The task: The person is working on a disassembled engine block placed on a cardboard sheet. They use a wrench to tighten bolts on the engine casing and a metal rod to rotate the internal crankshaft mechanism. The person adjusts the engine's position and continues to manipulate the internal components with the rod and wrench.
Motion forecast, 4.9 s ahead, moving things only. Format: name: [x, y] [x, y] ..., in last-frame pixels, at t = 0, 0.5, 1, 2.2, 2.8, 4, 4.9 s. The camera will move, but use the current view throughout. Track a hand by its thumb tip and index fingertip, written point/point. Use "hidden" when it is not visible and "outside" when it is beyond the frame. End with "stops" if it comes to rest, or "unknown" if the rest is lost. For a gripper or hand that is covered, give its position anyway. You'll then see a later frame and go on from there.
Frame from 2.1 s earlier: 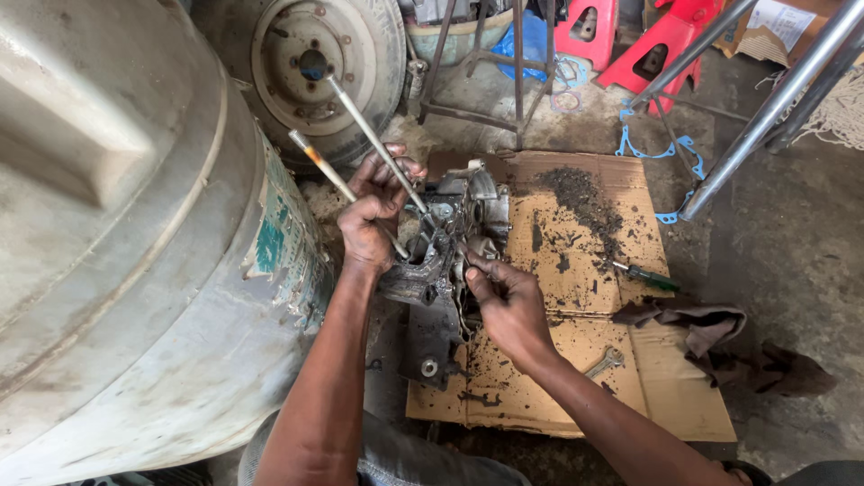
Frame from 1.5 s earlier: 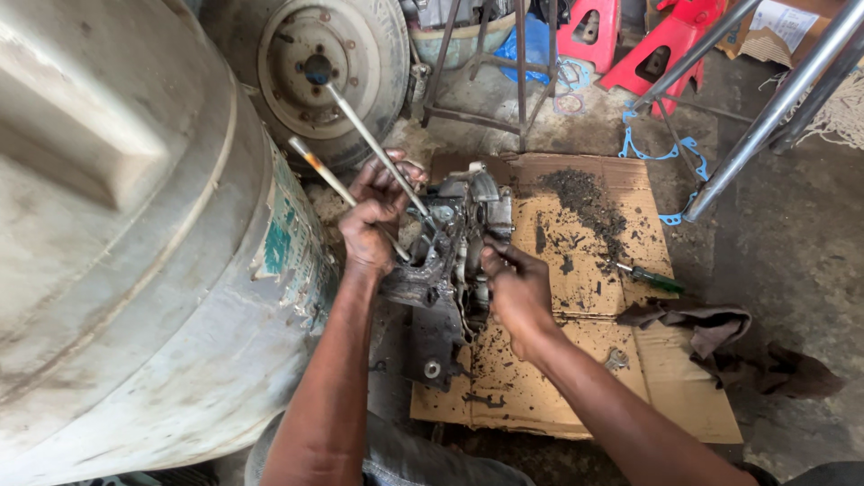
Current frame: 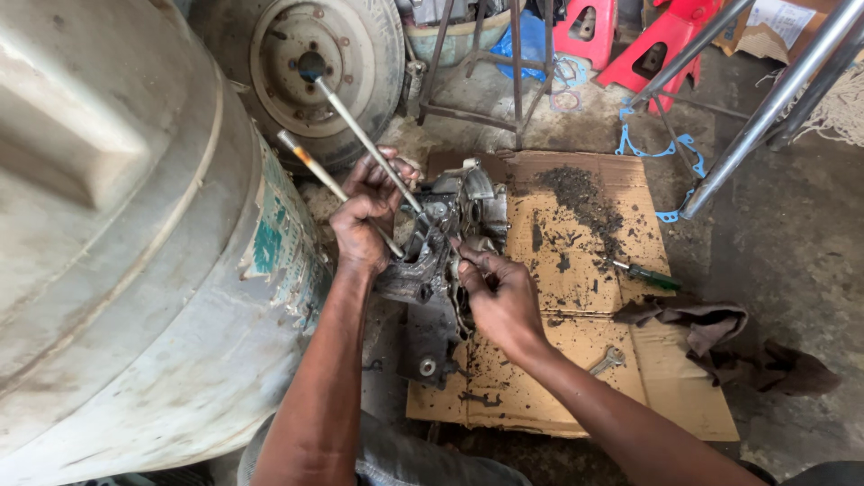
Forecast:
small flat metal scraper blade: [463, 254] [471, 251] [470, 239] [499, 248] [468, 236] [472, 227] [472, 238]
left hand: [377, 209]/[394, 151] [357, 201]/[377, 146] [358, 193]/[378, 145] [354, 189]/[379, 145] [357, 192]/[381, 145] [378, 201]/[401, 144] [394, 203]/[414, 146]
right hand: [468, 276]/[460, 244] [473, 263]/[458, 242] [473, 252]/[467, 245] [495, 258]/[489, 250] [461, 240]/[464, 243] [472, 241]/[476, 235] [476, 247]/[470, 240]

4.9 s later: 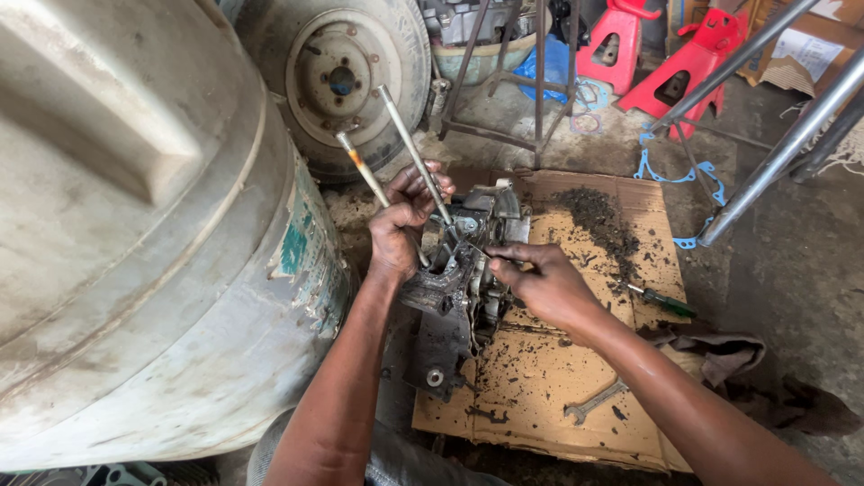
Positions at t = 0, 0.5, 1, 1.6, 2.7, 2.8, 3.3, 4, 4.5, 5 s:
engine crankcase half with two long studs: [456, 274] [456, 277] [457, 275] [463, 278] [479, 297] [481, 294] [483, 289] [492, 293] [502, 290] [495, 292]
small flat metal scraper blade: [489, 257] [487, 274] [484, 291] [485, 273] [513, 282] [513, 275] [526, 268] [528, 273] [523, 271] [543, 269]
left hand: [416, 219]/[437, 164] [417, 219]/[436, 166] [414, 217]/[432, 165] [432, 222]/[445, 166] [468, 227]/[469, 184] [466, 228]/[466, 183] [467, 227]/[466, 176] [472, 225]/[466, 183] [493, 231]/[484, 184] [470, 229]/[459, 187]
right hand: [493, 266]/[486, 259] [490, 288]/[484, 280] [502, 298]/[498, 295] [496, 284]/[495, 282] [508, 291]/[511, 285] [516, 284]/[516, 279] [539, 265]/[529, 274] [549, 276]/[534, 273] [533, 290]/[525, 284] [555, 281]/[548, 275]

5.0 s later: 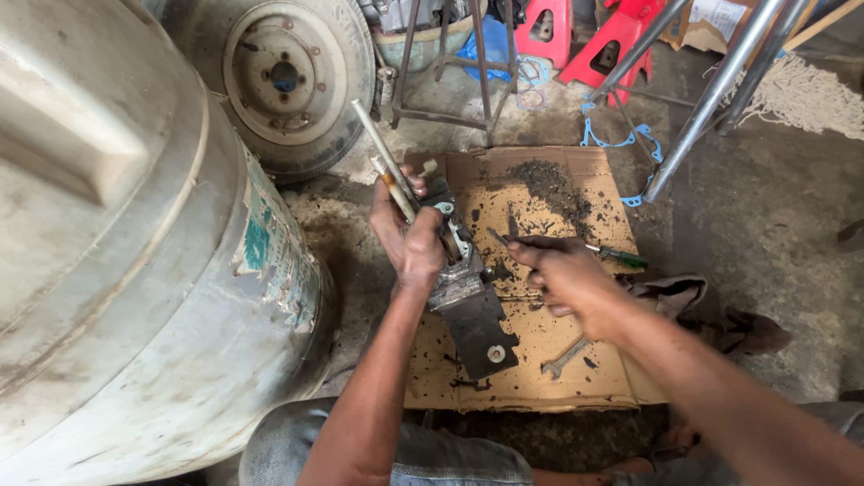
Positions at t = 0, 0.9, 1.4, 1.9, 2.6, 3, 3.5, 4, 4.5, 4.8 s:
engine crankcase half with two long studs: [459, 267] [471, 270] [466, 263] [466, 257] [459, 257] [467, 247] [467, 248] [454, 240] [462, 231] [465, 222]
small flat metal scraper blade: [502, 240] [507, 221] [479, 296] [519, 258] [488, 273] [533, 272] [552, 306] [540, 294] [540, 302] [545, 307]
left hand: [427, 209]/[413, 170] [453, 211]/[443, 165] [458, 197]/[439, 173] [483, 200]/[445, 167] [477, 197]/[432, 165] [479, 189]/[441, 153] [474, 167]/[434, 128] [478, 157]/[435, 121] [512, 166]/[460, 127] [549, 178]/[518, 144]
right hand: [514, 250]/[509, 246] [511, 237]/[513, 230] [477, 297]/[466, 281] [505, 276]/[506, 267] [497, 286]/[497, 269] [549, 292]/[538, 268] [563, 317]/[547, 303] [558, 312]/[537, 289] [558, 311]/[536, 298] [556, 317]/[542, 306]

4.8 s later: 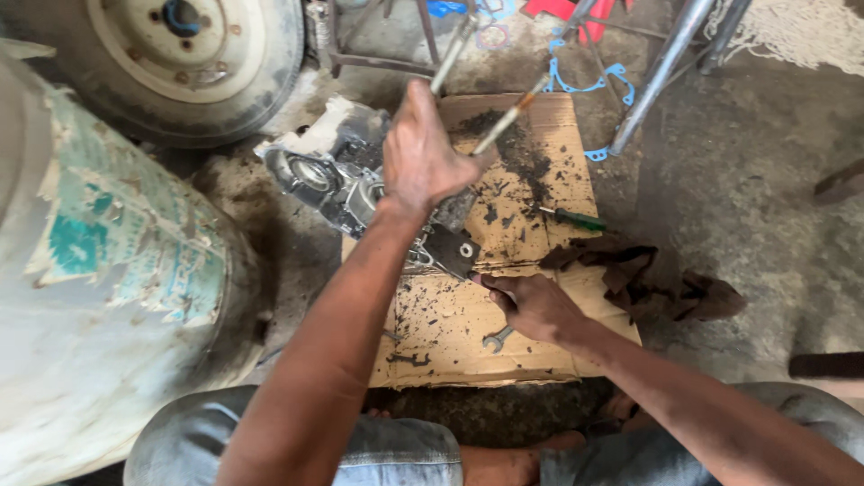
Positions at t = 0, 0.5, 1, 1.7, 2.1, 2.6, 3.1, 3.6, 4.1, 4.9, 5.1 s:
small flat metal scraper blade: [483, 282] [477, 282] [478, 284] [487, 271] [482, 271] [493, 267] [486, 269] [476, 280] [476, 275] [479, 252] [472, 273]
left hand: [476, 138]/[432, 97] [491, 146]/[431, 97] [493, 154]/[435, 104] [491, 154]/[431, 101] [491, 156]/[434, 115] [492, 156]/[432, 111] [490, 154]/[433, 110] [493, 149]/[433, 96] [489, 146]/[435, 101] [491, 150]/[437, 108] [488, 141]/[435, 113]
right hand: [493, 294]/[482, 280] [485, 296]/[478, 280] [477, 290]/[478, 280] [477, 286]/[480, 275] [477, 270]/[480, 256] [484, 263]/[487, 252] [475, 268]/[478, 254] [467, 283]/[468, 272] [468, 282]/[468, 268] [470, 265]/[469, 257] [467, 277]/[466, 258]

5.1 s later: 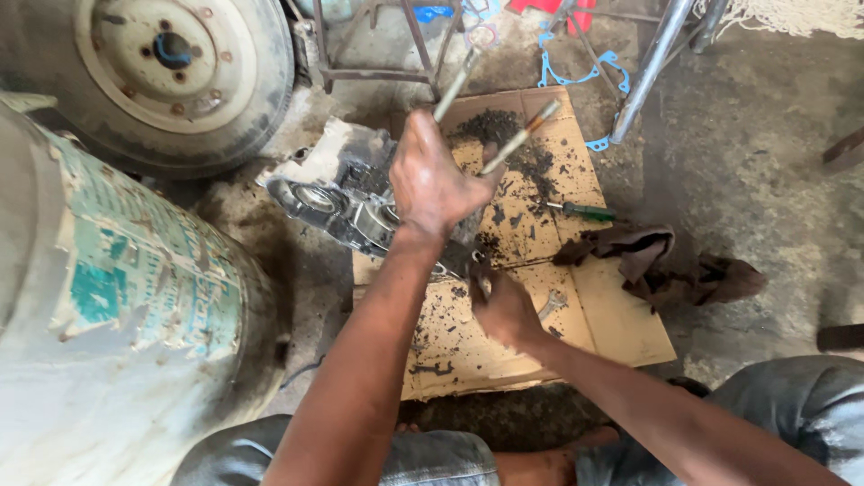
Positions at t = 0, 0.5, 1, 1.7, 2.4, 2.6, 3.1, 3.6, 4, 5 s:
small flat metal scraper blade: [482, 279] [487, 276] [488, 272] [509, 258] [498, 256] [499, 256] [498, 289] [483, 279] [474, 273] [466, 269]
right hand: [477, 284]/[474, 265] [481, 268]/[484, 261] [480, 273]/[484, 259] [513, 268]/[504, 260] [497, 261]/[491, 254] [502, 263]/[495, 257] [502, 294]/[490, 284] [486, 286]/[477, 277] [476, 281]/[466, 270] [467, 277]/[459, 269]

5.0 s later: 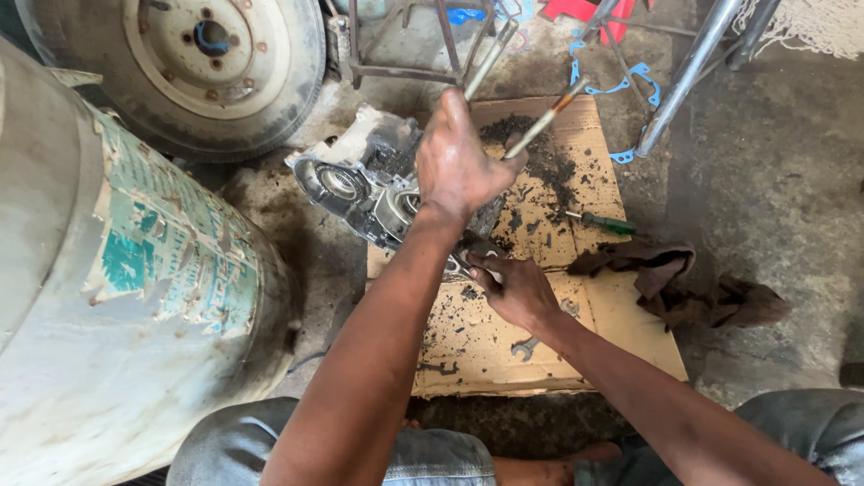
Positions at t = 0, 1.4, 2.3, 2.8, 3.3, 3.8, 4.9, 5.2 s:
small flat metal scraper blade: [481, 267] [489, 279] [477, 277] [479, 251] [493, 245] [480, 252] [472, 256] [471, 262]
left hand: [516, 142]/[464, 106] [517, 152]/[468, 107] [520, 146]/[469, 107] [518, 146]/[465, 92] [529, 138]/[474, 81] stops
right hand: [481, 276]/[474, 268] [484, 275]/[486, 275] [465, 259]/[464, 255] [474, 255]/[479, 257] [486, 243]/[488, 245] [474, 249]/[476, 250] [467, 251]/[477, 253] [466, 262]/[461, 259]

